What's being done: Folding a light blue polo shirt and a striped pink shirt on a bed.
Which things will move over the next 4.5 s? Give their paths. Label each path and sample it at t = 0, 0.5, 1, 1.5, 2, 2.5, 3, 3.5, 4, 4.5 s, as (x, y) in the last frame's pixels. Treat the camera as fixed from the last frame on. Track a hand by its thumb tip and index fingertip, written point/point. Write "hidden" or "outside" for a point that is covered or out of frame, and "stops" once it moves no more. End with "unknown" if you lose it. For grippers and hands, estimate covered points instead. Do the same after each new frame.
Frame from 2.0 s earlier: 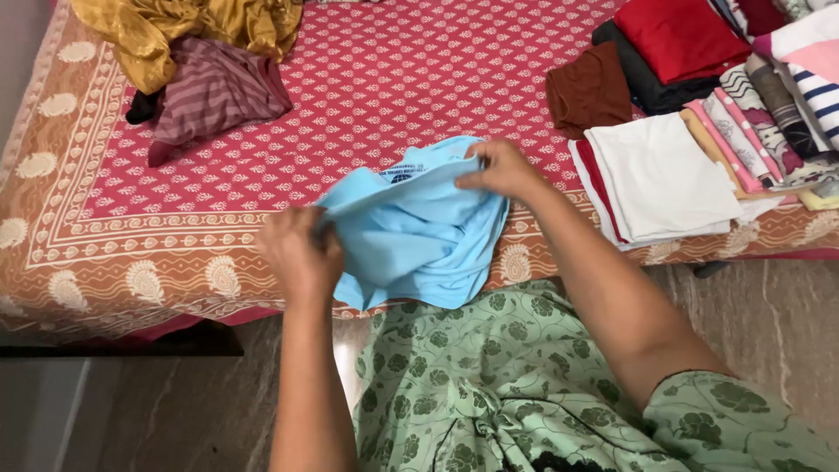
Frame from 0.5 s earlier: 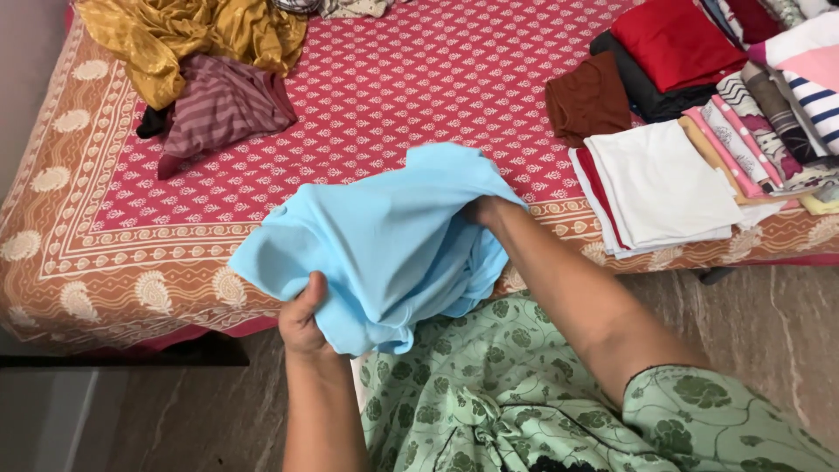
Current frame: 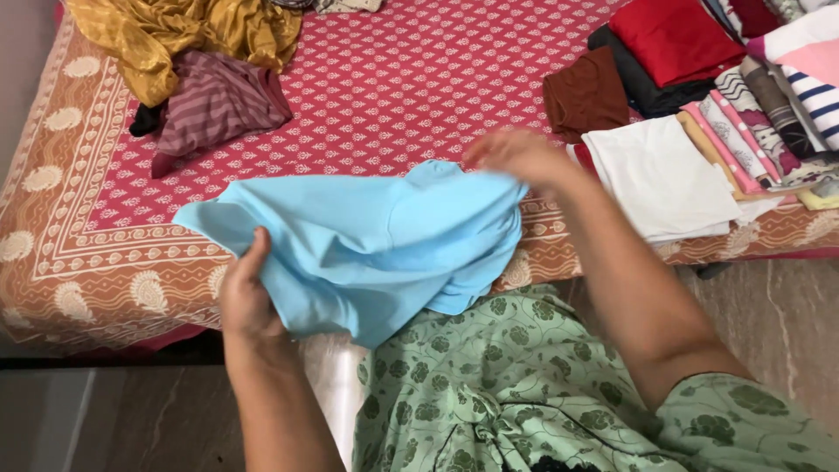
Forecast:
light blue polo shirt: (374, 246) (413, 204) (397, 240) (395, 235) (395, 232) (381, 237) (401, 231) (414, 229) (435, 228) (439, 216)
left hand: (263, 231)/(277, 211) (272, 213)/(290, 198) (409, 226)/(401, 221) (400, 240)/(393, 223) (384, 250)/(379, 238) (411, 236)/(410, 226) (335, 284)/(304, 290) (416, 259)/(413, 243) (369, 268)/(350, 264) (452, 281)/(451, 273)
right hand: (480, 166)/(470, 161) (560, 106)/(553, 39) (434, 227)/(414, 198) (425, 254)/(434, 235) (445, 240)/(444, 233) (458, 209)/(455, 194) (532, 161)/(539, 147) (483, 184)/(465, 170) (505, 188)/(506, 180) (428, 240)/(426, 235)

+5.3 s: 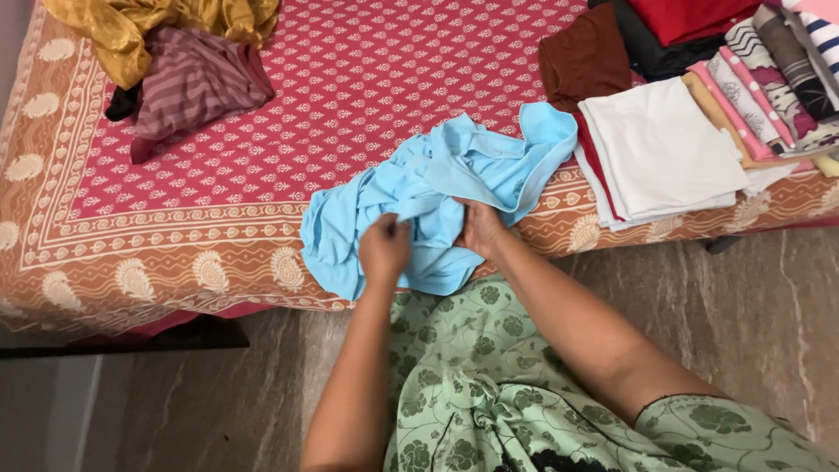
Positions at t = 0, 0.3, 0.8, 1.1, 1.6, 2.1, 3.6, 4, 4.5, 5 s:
light blue polo shirt: (433, 197) (437, 193) (428, 196) (430, 199) (423, 196) (438, 193) (392, 132) (392, 168) (372, 157) (377, 171)
left hand: (407, 223)/(402, 219) (326, 176)/(341, 178) (320, 220)/(308, 235) (358, 211)/(338, 202) (325, 195)/(314, 164) (340, 224)/(345, 208) (286, 110)/(207, 70) (345, 253)/(327, 245) (343, 228)/(345, 218) (335, 243)/(311, 247)
right hand: (457, 192)/(441, 192) (445, 213)/(442, 213) (442, 209)/(438, 213) (442, 209)/(439, 213) (445, 203)/(442, 208) (454, 194)/(449, 204) (472, 58)/outside (491, 204)/(524, 165) (400, 311)/(357, 286) (426, 248)/(437, 201)

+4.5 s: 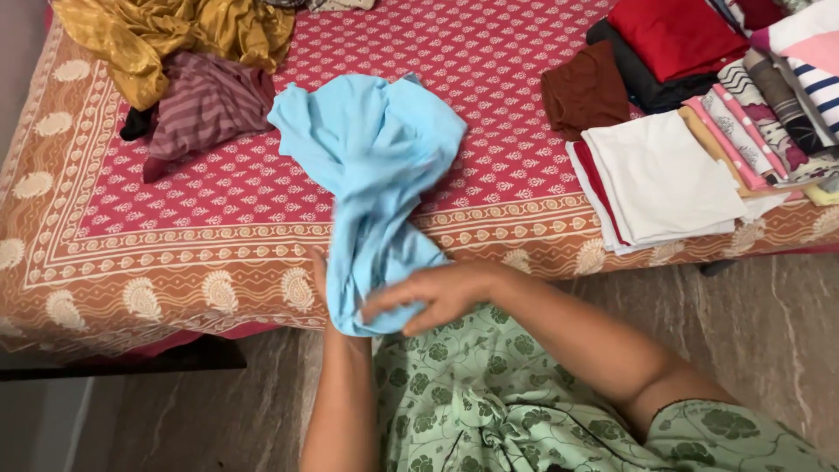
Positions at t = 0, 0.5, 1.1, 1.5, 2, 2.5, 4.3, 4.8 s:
light blue polo shirt: (378, 184) (380, 196) (418, 181) (430, 189) (418, 206) (429, 210) hidden hidden
left hand: (346, 251)/(348, 241) (338, 265)/(314, 269) (331, 223)/(323, 218) (339, 241)/(343, 239) (216, 205)/(220, 207) (393, 184)/(395, 179) unknown
right hand: (404, 333)/(362, 308) (427, 271)/(438, 226) (564, 105)/(575, 109) (556, 155)/(562, 144) (555, 180)/(551, 155) (389, 272)/(397, 263) unknown

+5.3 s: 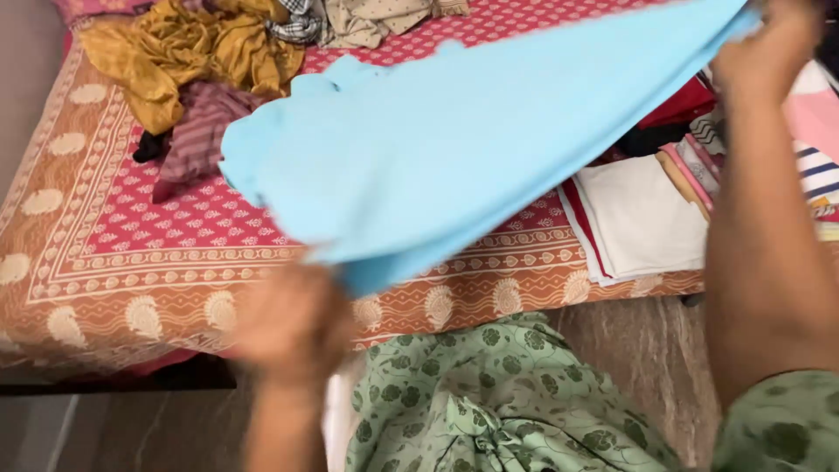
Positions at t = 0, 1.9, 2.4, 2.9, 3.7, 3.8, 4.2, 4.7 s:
light blue polo shirt: (439, 144) hidden (423, 174) (398, 208) (393, 202) (399, 209) (401, 211) (386, 219)

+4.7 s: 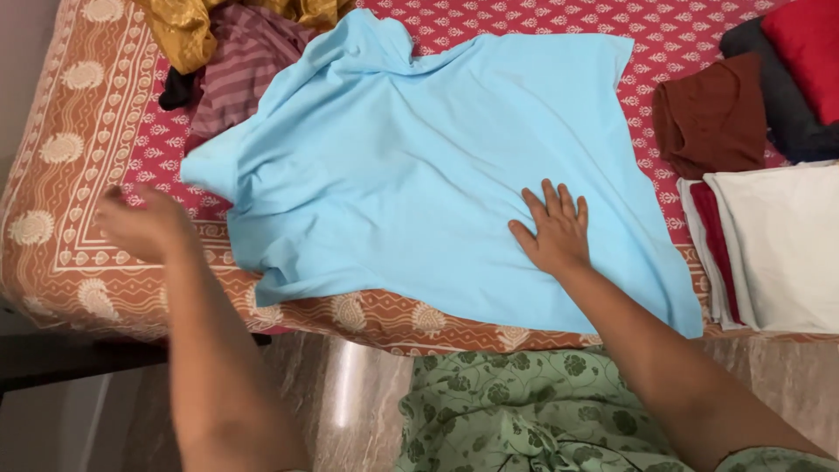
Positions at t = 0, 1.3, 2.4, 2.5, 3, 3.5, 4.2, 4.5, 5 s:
light blue polo shirt: (439, 184) (434, 168) (432, 202) (438, 180) (433, 136) (435, 137) (445, 169) (453, 170) (439, 158)
left hand: (138, 186)/(119, 195) (251, 302)/(246, 302) (214, 328)/(209, 297) (193, 282)/(204, 268) (229, 176)/(200, 174) (219, 195)/(218, 197) (216, 245)/(199, 238) (265, 206)/(247, 186) (301, 153)/(285, 150)
right hand: (512, 224)/(526, 192) (644, 292)/(693, 252) (683, 276)/(673, 276) (694, 232)/(679, 240) (643, 179)/(672, 162) (641, 213)/(676, 185) (665, 228)/(703, 201) (576, 198)/(573, 179) (591, 193)/(590, 173)

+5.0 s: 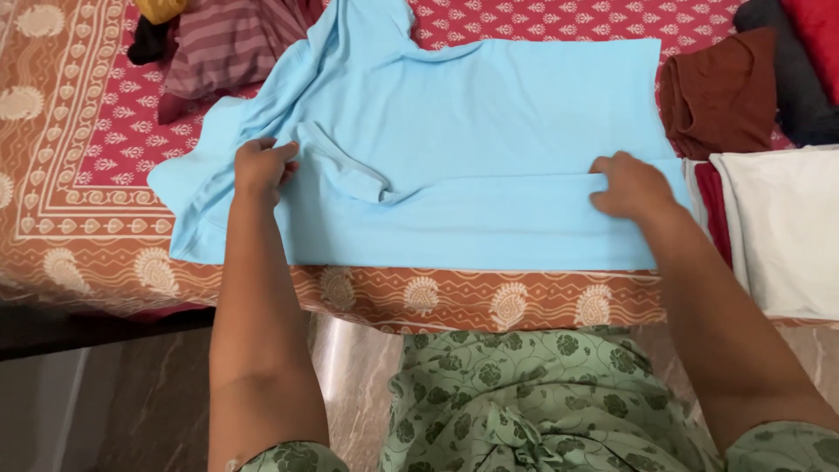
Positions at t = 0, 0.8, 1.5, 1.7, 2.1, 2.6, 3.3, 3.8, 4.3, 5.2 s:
left hand: (295, 145)/(278, 141) (351, 169)/(340, 156) (382, 196)/(350, 165) (377, 201)/(344, 168) (342, 197)/(294, 170) (243, 197)/(229, 185) (206, 182)/(201, 179) (271, 209)/(247, 193) (273, 211)/(254, 180) (265, 212)/(250, 184)
right hand: (595, 198)/(595, 177) (566, 189)/(566, 159) (609, 182)/(642, 153) (540, 200)/(547, 164) (598, 164)/(625, 137) (421, 169)/(418, 157) (379, 131)/(384, 115) (365, 133)/(361, 112) (373, 119)/(317, 86) (332, 243)/(297, 220)

